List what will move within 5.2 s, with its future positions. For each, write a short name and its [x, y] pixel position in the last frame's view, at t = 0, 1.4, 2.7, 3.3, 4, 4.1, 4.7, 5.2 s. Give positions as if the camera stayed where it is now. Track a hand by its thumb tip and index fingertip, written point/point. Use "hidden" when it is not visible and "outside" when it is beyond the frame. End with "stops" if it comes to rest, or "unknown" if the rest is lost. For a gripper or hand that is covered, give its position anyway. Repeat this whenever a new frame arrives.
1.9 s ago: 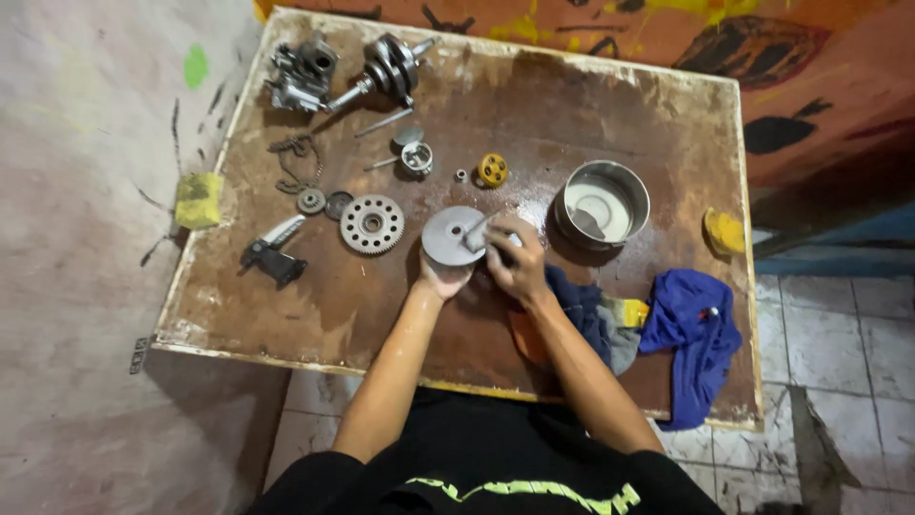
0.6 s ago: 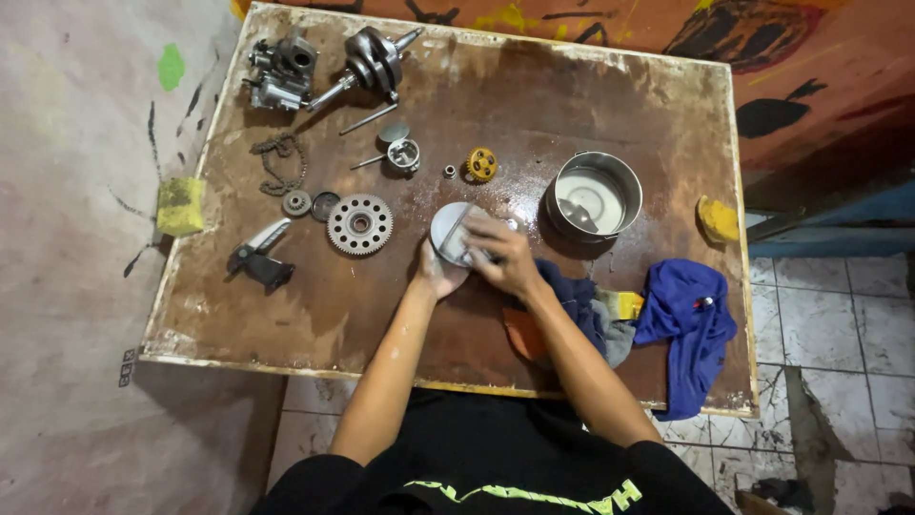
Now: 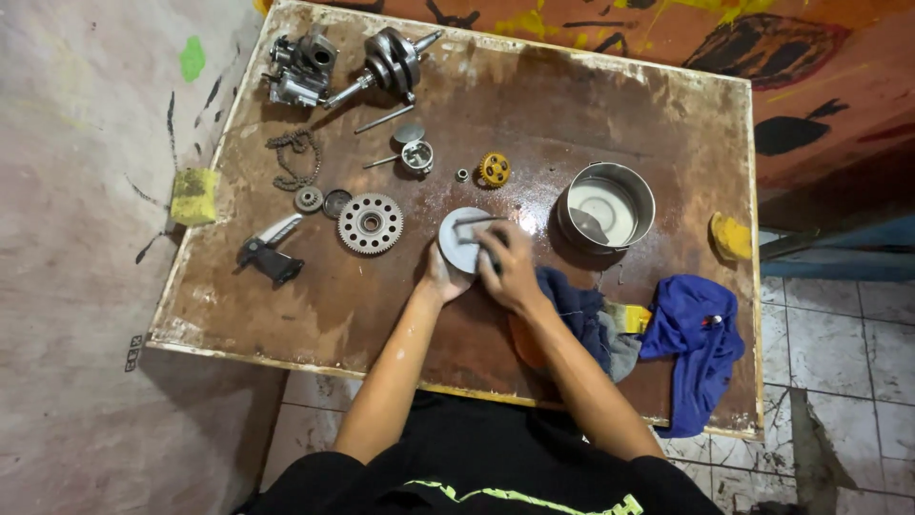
gray sanding block: [479, 236] [467, 258] [476, 246] [470, 244] [464, 254] [459, 257] [470, 247] [472, 238]
right hand: [482, 257]/[478, 234] [474, 279]/[466, 261] [475, 264]/[465, 239] [468, 270]/[462, 235] [465, 283]/[458, 249] [463, 283]/[449, 252] [470, 269]/[467, 233] [472, 259]/[471, 237]

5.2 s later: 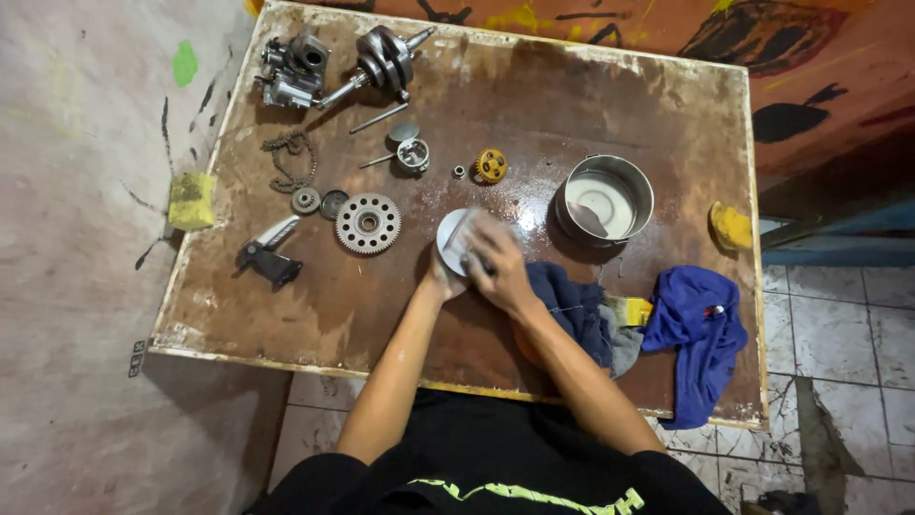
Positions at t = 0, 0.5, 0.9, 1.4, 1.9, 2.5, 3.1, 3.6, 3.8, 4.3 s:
gray sanding block: [466, 236] [463, 231] [455, 256] [608, 205] [586, 208] [586, 188] [455, 275] [467, 237] [442, 270] hidden
left hand: [447, 225]/[478, 222] [458, 238]/[480, 228] [452, 235]/[478, 234] [457, 230]/[481, 223] [464, 232]/[481, 222] [461, 231]/[481, 223] [455, 229]/[482, 231] [467, 228]/[480, 215] [441, 231]/[466, 218] [456, 224]/[473, 213]
right hand: [467, 257]/[465, 235] [458, 280]/[459, 228] [457, 277]/[450, 263] [613, 212]/[609, 201] [587, 215]/[599, 208] [578, 172]/[585, 176] [456, 274]/[442, 237] [469, 231]/[472, 201] [445, 269]/[426, 230] [453, 236]/[447, 199]

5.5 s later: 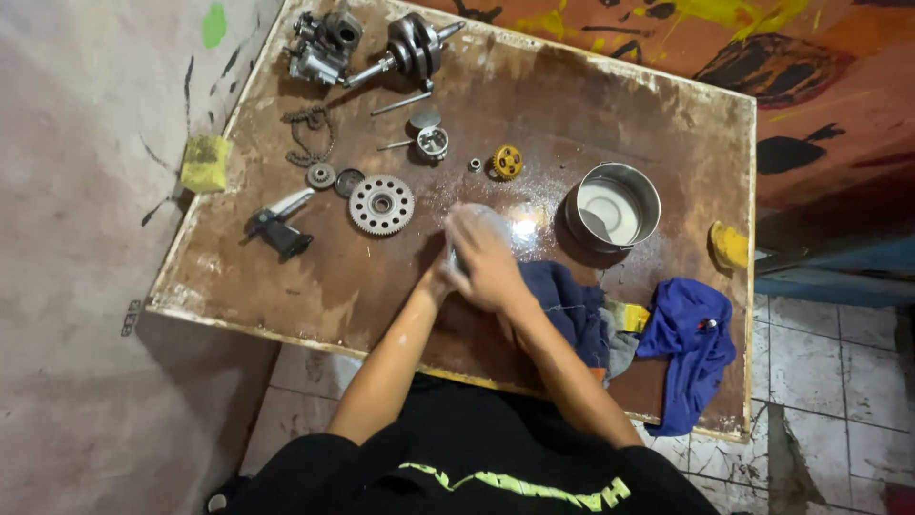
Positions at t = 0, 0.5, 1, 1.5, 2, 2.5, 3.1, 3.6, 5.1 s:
gray sanding block: [456, 257] [483, 246] [471, 268] [472, 275] [490, 247] [476, 267] [484, 258] [494, 258] [495, 252]
left hand: [447, 230]/[471, 216] [470, 231]/[486, 226] [470, 225]/[486, 222] [468, 233]/[485, 229] [467, 233]/[482, 226] [458, 222]/[480, 222] [464, 228]/[486, 222] [463, 230]/[484, 225] [467, 237]/[486, 227]
right hand: [445, 268]/[450, 217] [469, 258]/[478, 215] [460, 278]/[458, 238] [467, 293]/[461, 258] [483, 252]/[489, 217] [468, 299]/[470, 252] [475, 302]/[473, 241] [486, 260]/[478, 233] [494, 275]/[488, 231]

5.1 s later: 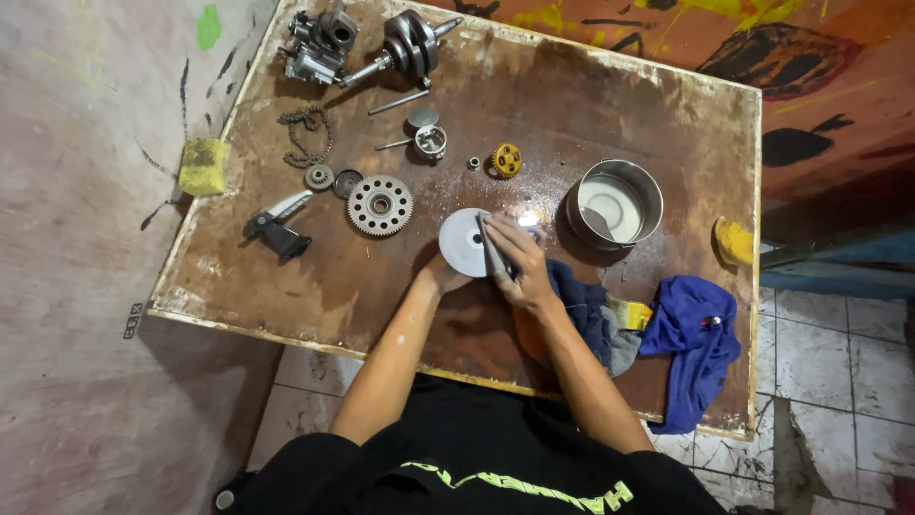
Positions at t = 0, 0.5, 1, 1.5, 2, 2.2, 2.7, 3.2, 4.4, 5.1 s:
round silver metal pulley disc: [473, 242] [458, 228] [465, 232] [462, 237] [467, 233] [467, 231] [466, 230] [474, 240] [478, 231] [470, 228]
gray sanding block: [495, 249] [482, 256] [480, 247] [470, 255] [493, 244] [474, 258] [474, 238] [489, 234] [492, 239] [484, 234]
left hand: [469, 232]/[488, 221] [447, 224]/[472, 223] [461, 226]/[478, 223] [463, 227]/[477, 221] [463, 229]/[477, 222] [462, 227]/[477, 222] [462, 231]/[476, 221] [478, 238]/[484, 225] [479, 216]/[482, 204] [479, 232]/[477, 210]
right hand: [494, 272]/[488, 227] [477, 279]/[472, 233] [482, 266]/[474, 235] [475, 284]/[468, 257] [478, 270]/[491, 230] [471, 289]/[472, 252] [470, 278]/[480, 239] [475, 271]/[496, 227] [479, 259]/[496, 221] [472, 270]/[482, 227]

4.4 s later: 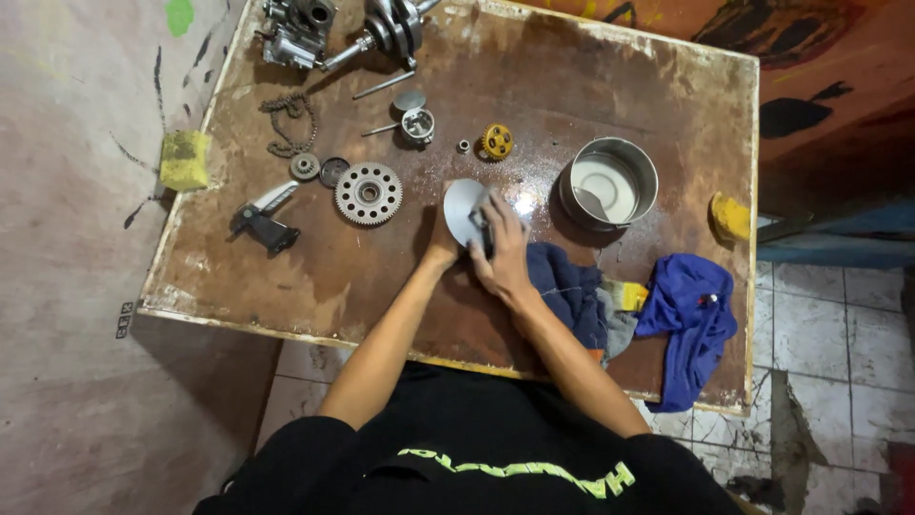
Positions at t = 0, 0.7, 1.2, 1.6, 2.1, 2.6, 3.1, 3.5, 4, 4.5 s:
gray sanding block: [483, 222] [475, 216] [463, 229] [477, 215] [484, 208] [466, 212] [471, 196] [469, 199] [466, 222] [473, 205]
left hand: [469, 198]/[472, 186] [470, 215]/[468, 192] [472, 212]/[471, 196] [465, 212]/[467, 198] [481, 214]/[480, 188] [458, 198]/[471, 187] [448, 203]/[463, 197] stops
right hand: [471, 242]/[486, 203] [463, 254]/[472, 209] [464, 262]/[459, 226] [467, 248]/[477, 203] [476, 240]/[479, 197] [463, 243]/[455, 206] [452, 248]/[470, 190] [452, 251]/[470, 192] [459, 260]/[462, 218] [455, 263]/[476, 191]

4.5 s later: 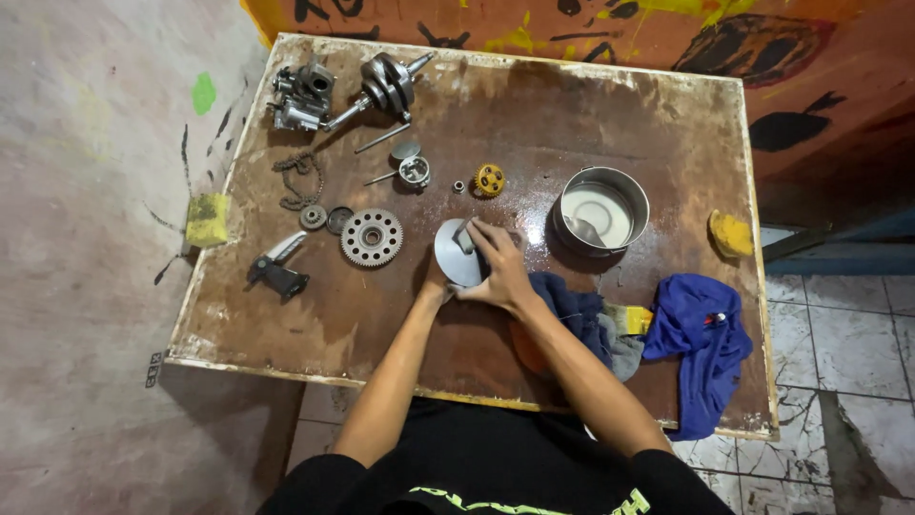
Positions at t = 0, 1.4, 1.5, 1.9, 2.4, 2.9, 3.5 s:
gray sanding block: [467, 239] [466, 239] [461, 257] [452, 249] [458, 248] [472, 238] [471, 247]
left hand: [451, 239]/[463, 226] [454, 242]/[464, 234] [462, 241]/[470, 229] [465, 242]/[468, 226] [461, 245]/[469, 234] [458, 243]/[468, 229] [470, 252]/[474, 233]
right hand: [456, 294]/[469, 226] [449, 289]/[467, 225] [456, 302]/[458, 243] [465, 285]/[454, 257] [457, 291]/[456, 251] [463, 265]/[470, 229] [470, 266]/[472, 238]

